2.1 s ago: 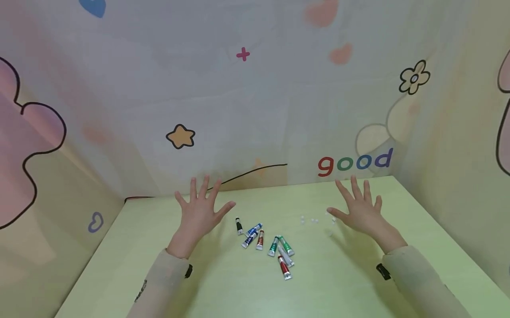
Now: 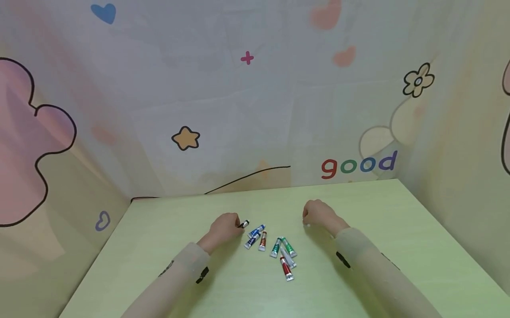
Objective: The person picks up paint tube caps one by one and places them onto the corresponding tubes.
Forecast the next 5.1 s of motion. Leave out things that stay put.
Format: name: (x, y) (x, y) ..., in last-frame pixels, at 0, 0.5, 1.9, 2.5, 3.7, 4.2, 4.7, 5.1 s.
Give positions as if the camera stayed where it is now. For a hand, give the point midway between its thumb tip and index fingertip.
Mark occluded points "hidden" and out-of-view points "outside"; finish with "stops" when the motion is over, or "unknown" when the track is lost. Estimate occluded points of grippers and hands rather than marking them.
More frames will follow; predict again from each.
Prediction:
black paint tube: (244, 224) (244, 224) (241, 171) (254, 178) (260, 202) stops
small white tube cap: hidden hidden (310, 168) (294, 172) (277, 200) stops
left hand: (245, 224) (244, 223) (241, 173) (251, 178) (257, 200) stops
right hand: (305, 217) (304, 215) (309, 168) (295, 172) (282, 201) (282, 202) unknown

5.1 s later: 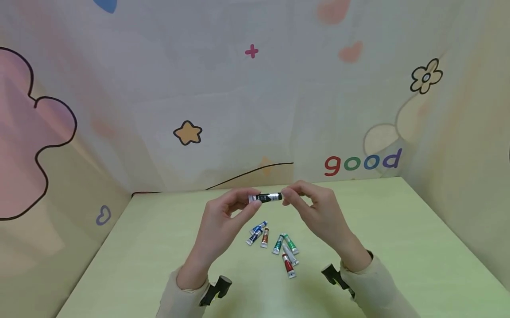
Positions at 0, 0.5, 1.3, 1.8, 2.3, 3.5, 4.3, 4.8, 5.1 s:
black paint tube: (265, 197) (265, 198) (270, 202) (267, 198) (264, 176) (268, 159) (267, 179) (267, 191) (266, 196)
small white tube cap: (284, 196) (285, 197) (287, 203) (282, 197) (279, 174) (279, 158) (277, 179) (277, 191) (277, 196)
left hand: (261, 197) (261, 198) (267, 200) (265, 197) (260, 177) (261, 161) (262, 179) (260, 190) (259, 196)
right hand: (284, 194) (284, 198) (287, 204) (284, 197) (281, 175) (281, 157) (279, 178) (280, 189) (279, 191)

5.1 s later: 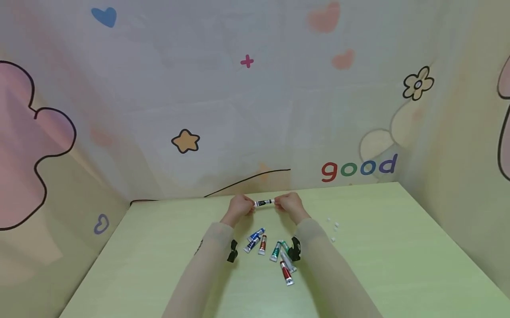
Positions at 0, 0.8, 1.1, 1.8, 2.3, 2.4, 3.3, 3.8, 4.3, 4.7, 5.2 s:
left hand: (256, 202) (256, 209) (256, 209) (258, 208) (258, 207) (256, 207) (241, 214) (256, 227) (259, 232) stops
right hand: (277, 197) (277, 203) (277, 203) (278, 203) (279, 203) (279, 203) (328, 191) (345, 198) (328, 207) (323, 214) (324, 215)

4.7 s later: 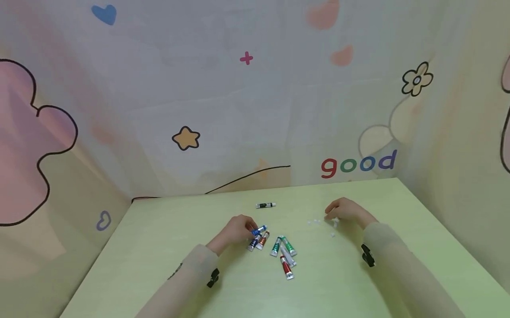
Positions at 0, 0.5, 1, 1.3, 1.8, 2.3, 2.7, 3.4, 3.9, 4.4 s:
bright blue paint tube: (259, 231) (260, 231) (254, 209) (246, 186) (248, 168) (252, 158) (257, 152) (277, 171) (278, 177) (276, 181)
small white tube cap: (329, 215) (328, 214) (331, 196) (348, 172) (359, 143) (342, 144) (330, 144) (303, 165) (298, 174) (295, 180)
left hand: (259, 228) (259, 228) (254, 208) (246, 188) (245, 172) (248, 162) (251, 156) (270, 172) (269, 178) (267, 182)
right hand: (323, 211) (324, 211) (329, 192) (344, 170) (356, 145) (343, 144) (333, 146) (309, 169) (304, 177) (299, 181)

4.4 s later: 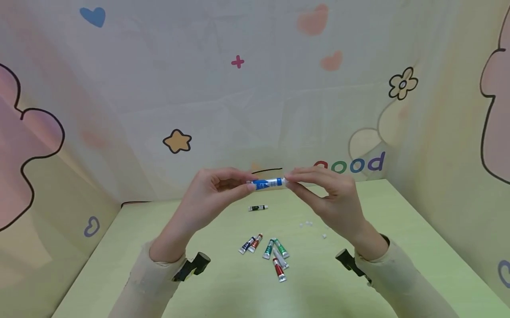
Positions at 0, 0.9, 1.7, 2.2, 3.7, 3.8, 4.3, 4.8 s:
bright blue paint tube: (267, 184) (273, 194) (265, 203) (264, 216) (263, 224) stops
small white tube cap: (285, 182) (288, 193) (282, 201) (280, 213) (281, 219) stops
left hand: (258, 184) (264, 197) (256, 202) (256, 212) (258, 219) stops
right hand: (290, 183) (289, 191) (283, 194) (282, 211) (285, 212) (283, 213) (283, 217) (281, 217)

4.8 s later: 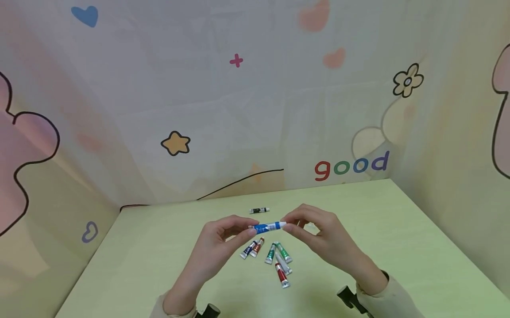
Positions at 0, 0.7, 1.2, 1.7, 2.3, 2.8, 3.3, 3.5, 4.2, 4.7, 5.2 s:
bright blue paint tube: (265, 228) (269, 231) (267, 228) (260, 201) (259, 205) (260, 212) stops
small white tube cap: (283, 224) (284, 229) (282, 227) (272, 199) (268, 205) (269, 210) (269, 213) stops
left hand: (260, 223) (263, 225) (262, 224) (254, 200) (253, 201) (255, 208) stops
right hand: (285, 222) (286, 227) (283, 225) (273, 198) (271, 202) (272, 208) stops

